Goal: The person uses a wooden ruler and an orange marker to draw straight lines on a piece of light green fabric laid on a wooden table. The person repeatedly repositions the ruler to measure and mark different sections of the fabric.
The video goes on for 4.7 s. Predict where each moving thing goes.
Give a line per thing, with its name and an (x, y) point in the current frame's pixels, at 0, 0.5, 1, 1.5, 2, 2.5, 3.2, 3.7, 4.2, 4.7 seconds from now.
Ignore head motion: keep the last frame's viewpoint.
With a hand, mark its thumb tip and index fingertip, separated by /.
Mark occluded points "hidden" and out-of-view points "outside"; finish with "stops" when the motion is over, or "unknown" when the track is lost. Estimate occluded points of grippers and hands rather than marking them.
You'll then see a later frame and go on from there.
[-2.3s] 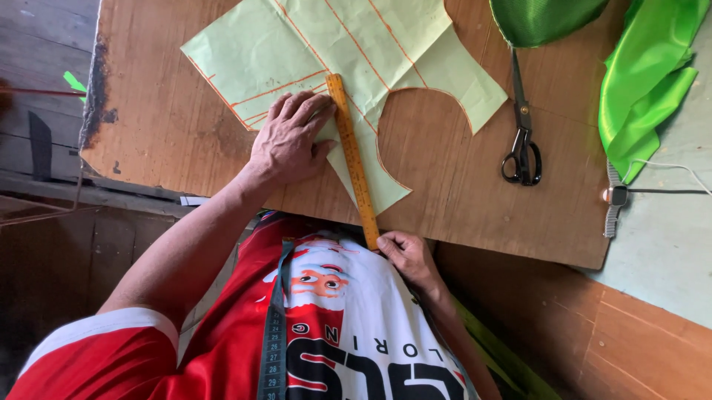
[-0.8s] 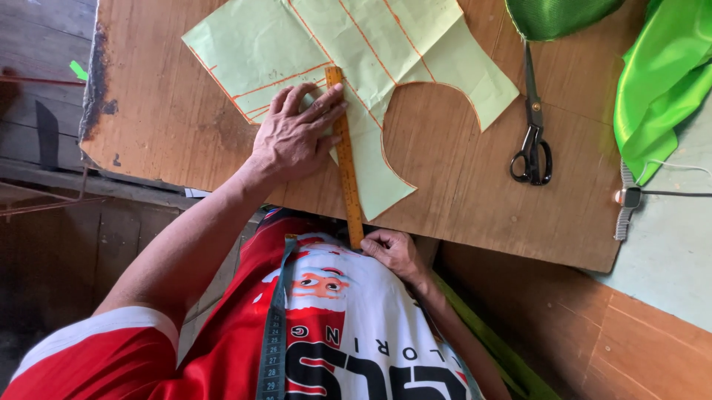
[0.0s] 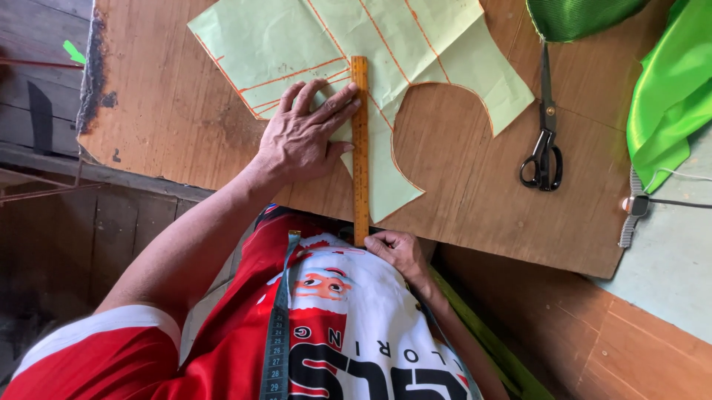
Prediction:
wooden ruler: (360, 151) (361, 139) stops
right hand: (366, 238)/(366, 244) (368, 238)/(363, 243) (375, 233)/(381, 213) (358, 239)/(370, 189) (364, 236)/(369, 189) (361, 238)/(372, 185) stops

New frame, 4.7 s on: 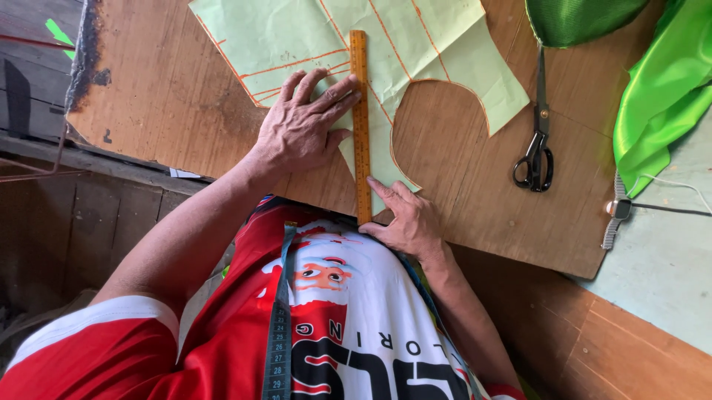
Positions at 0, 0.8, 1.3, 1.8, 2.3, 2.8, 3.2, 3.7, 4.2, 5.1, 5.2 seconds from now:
left hand: (345, 133)/(358, 92) (342, 126)/(355, 91) (342, 127)/(354, 93) (330, 116)/(351, 90) stops
right hand: (359, 230)/(371, 177) (361, 230)/(368, 178) (360, 230)/(368, 179) (361, 230)/(368, 179) (360, 230)/(369, 179) (361, 230)/(368, 180) (360, 230)/(369, 179) (363, 229)/(369, 180) (369, 226)/(373, 179) (377, 224)/(375, 179) (376, 224)/(375, 179)

